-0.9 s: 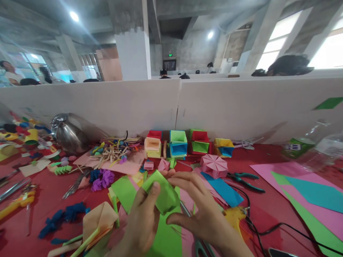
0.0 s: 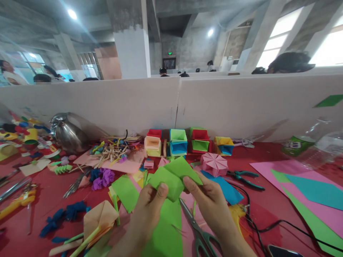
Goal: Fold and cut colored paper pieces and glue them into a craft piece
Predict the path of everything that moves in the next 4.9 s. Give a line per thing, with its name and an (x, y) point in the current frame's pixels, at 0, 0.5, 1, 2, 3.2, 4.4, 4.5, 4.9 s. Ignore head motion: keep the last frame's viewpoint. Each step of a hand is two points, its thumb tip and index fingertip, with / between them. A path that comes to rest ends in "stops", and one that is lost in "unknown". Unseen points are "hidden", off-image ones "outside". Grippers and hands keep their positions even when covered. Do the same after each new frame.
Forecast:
folded green paper piece: (175, 178) (178, 180) (178, 180) (175, 177) (175, 184) (176, 203) (177, 208) (180, 209)
left hand: (166, 184)/(166, 194) (166, 180)/(169, 176) (164, 179)/(170, 180) (171, 186)/(171, 191) (169, 179)/(172, 181) (186, 204)/(187, 185) (188, 209)/(185, 182) (191, 212)/(193, 202)
right hand: (183, 178)/(180, 184) (177, 185)/(175, 179) (177, 185)/(174, 174) (172, 191)/(171, 187) (178, 185)/(172, 182) (190, 204)/(184, 195) (186, 203)/(185, 202) (188, 202)/(192, 208)

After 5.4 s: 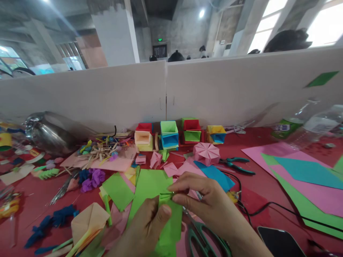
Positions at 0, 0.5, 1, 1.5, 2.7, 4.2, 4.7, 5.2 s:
folded green paper piece: (171, 216) (175, 213) (177, 213) (177, 213) (173, 207) (165, 201) (162, 200) (157, 191)
left hand: (172, 207)/(174, 213) (180, 205)/(188, 197) (180, 200)/(185, 214) (180, 202)/(189, 209) (175, 199)/(179, 208) (159, 185)/(158, 193) (157, 183)/(159, 183) (160, 185)/(169, 179)
right hand: (172, 194)/(169, 191) (172, 195)/(166, 194) (173, 196)/(174, 195) (174, 191)/(178, 198) (175, 192)/(178, 197) (169, 193)/(174, 204) (167, 188)/(173, 199) (160, 193)/(164, 198)

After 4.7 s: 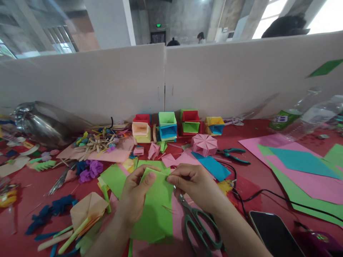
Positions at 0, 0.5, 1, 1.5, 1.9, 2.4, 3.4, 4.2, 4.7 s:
folded green paper piece: (160, 188) (155, 180) (162, 196) (158, 189) (159, 189) (168, 182) (172, 181) (164, 186) (165, 183)
left hand: (155, 172)/(157, 172) (158, 174)/(168, 168) (170, 191)/(178, 175) (167, 185)/(173, 173) (175, 190)/(181, 186) (167, 181)/(175, 175) (164, 173)/(166, 186) (164, 186)/(168, 179) (162, 185)/(168, 186)
right hand: (165, 177)/(172, 187) (158, 181)/(162, 187) (170, 181)/(168, 175) (172, 182)/(163, 176) (170, 179)/(163, 181) (178, 166)/(173, 164) (175, 161)/(177, 168) (173, 180)/(173, 184) (169, 181)/(169, 182)

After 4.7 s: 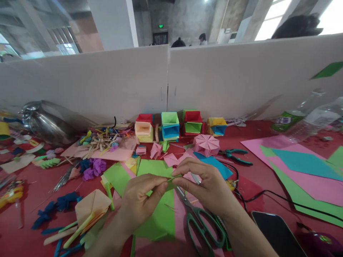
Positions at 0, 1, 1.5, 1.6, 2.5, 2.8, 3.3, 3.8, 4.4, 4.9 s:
folded green paper piece: (168, 181) (158, 178) (167, 206) (165, 205) (163, 224) (165, 231) (168, 222) (166, 226) (170, 219) (173, 208)
left hand: (166, 183)/(171, 184) (159, 178)/(156, 185) (169, 202)/(164, 209) (170, 209)/(164, 209) (164, 207)/(159, 217) (161, 206)/(154, 220) (161, 204)/(154, 216) (163, 209)/(160, 219) (163, 209)/(161, 221) (171, 216)/(164, 225)
right hand: (173, 179)/(173, 180) (167, 182)/(171, 183) (169, 207)/(178, 212) (167, 210)/(176, 213) (169, 217)/(170, 226) (166, 216)/(168, 224) (172, 205)/(175, 214) (171, 209)/(166, 207) (172, 204)/(172, 207) (174, 200)/(175, 198)

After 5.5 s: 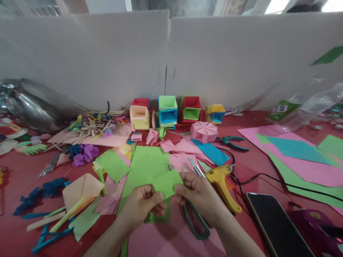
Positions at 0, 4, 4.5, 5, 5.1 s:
folded green paper piece: (168, 185) (155, 195) (155, 190) (163, 195) (164, 185)
left hand: (166, 192)/(159, 199) (156, 195)/(159, 195) (162, 192)/(161, 206) (157, 192)/(159, 202) (156, 198)/(164, 202)
right hand: (173, 184)/(175, 187) (180, 202)/(178, 186) (177, 207)/(173, 184) (177, 210)/(167, 206) (177, 205)/(169, 202)

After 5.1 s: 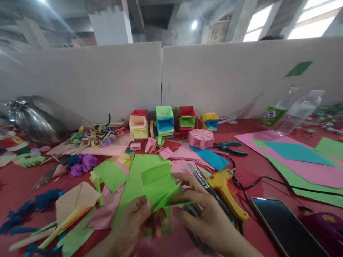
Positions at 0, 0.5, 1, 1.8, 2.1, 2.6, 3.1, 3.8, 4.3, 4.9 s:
folded green paper piece: (162, 188) (167, 191) (169, 197) (169, 211) (170, 203) (170, 204) (161, 188) (168, 197) (166, 199) (158, 189)
left hand: (154, 201)/(163, 208) (157, 214)/(164, 211) (157, 222)/(168, 227) (158, 218)/(162, 229) (159, 225)/(163, 235) (160, 219)/(153, 242) (160, 198)/(154, 223) (166, 211)/(160, 234) (164, 207)/(161, 217) (162, 204)/(160, 203)
right hand: (177, 210)/(168, 206) (173, 225)/(167, 213) (172, 224)/(166, 220) (171, 235)/(165, 225) (168, 233)/(164, 221) (168, 235)/(164, 221) (176, 211)/(171, 199) (169, 217)/(171, 226) (171, 213)/(173, 179) (172, 210)/(179, 170)

